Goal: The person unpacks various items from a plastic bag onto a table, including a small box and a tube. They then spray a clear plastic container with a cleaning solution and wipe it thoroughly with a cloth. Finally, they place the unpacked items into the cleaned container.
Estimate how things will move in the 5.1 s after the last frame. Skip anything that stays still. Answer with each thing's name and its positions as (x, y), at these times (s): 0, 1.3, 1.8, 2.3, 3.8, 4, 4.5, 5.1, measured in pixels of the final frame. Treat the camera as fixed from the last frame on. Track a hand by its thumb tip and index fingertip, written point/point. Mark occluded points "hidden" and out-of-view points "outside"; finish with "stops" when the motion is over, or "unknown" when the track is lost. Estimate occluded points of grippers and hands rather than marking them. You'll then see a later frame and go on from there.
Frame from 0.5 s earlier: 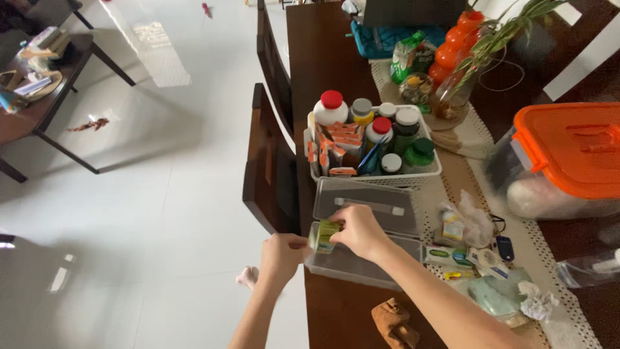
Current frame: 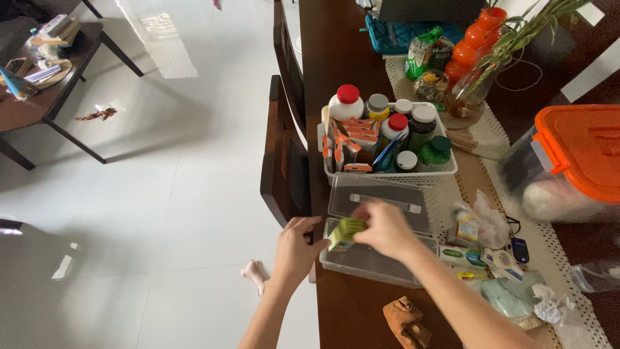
small green and yellow carton: (346, 233) (392, 260) (396, 255) stops
clear plastic case with hinged lid: (378, 236) (379, 231) (376, 226) (378, 227) (376, 222) stops
thin translucent plastic bag: (486, 221) (486, 221) (486, 221) (490, 219) (475, 286) (473, 300) (459, 298) (486, 313)
left hand: (329, 245)/(320, 220) (361, 258)/(360, 259) (353, 249)/(351, 253) (382, 240)/(380, 232) (475, 290)/(481, 284) (465, 314)/(464, 272) (479, 324)/(472, 275) (445, 295)/(437, 271)
right hand: (358, 239)/(357, 222) (431, 253)/(432, 242) (435, 252)/(433, 240) (492, 233)/(492, 221) (491, 286)/(496, 289) (503, 313)/(481, 281) (448, 300)/(447, 295) (452, 317)/(449, 290)

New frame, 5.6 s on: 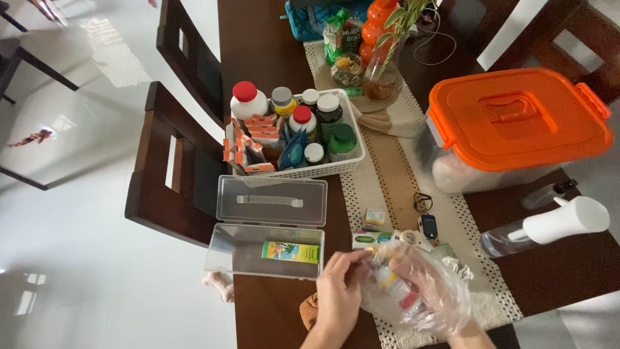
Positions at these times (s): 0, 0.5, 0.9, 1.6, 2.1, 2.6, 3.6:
thin translucent plastic bag: (415, 290) (258, 276) (285, 283) (191, 332) (209, 323) (220, 305) (222, 306)
small white bottle with red and yellow label: (399, 289) (399, 255) (360, 245) (240, 240) (230, 236) stops
small yellow tube: (376, 251) (364, 221) (307, 222) (183, 286) (203, 276) (213, 263) hidden
left hand: (360, 269)/(364, 254) (273, 229)/(273, 215) (299, 229)/(303, 208) (173, 301)/(175, 286) (198, 290)/(196, 278) (218, 273)/(204, 260) (216, 270)/(197, 258)
right hand: (400, 267)/(396, 258) (391, 221)/(369, 214) (349, 208)/(320, 214) (234, 246)/(232, 235) (217, 250)/(218, 240) (226, 250)/(226, 248) (251, 239)/(246, 241)

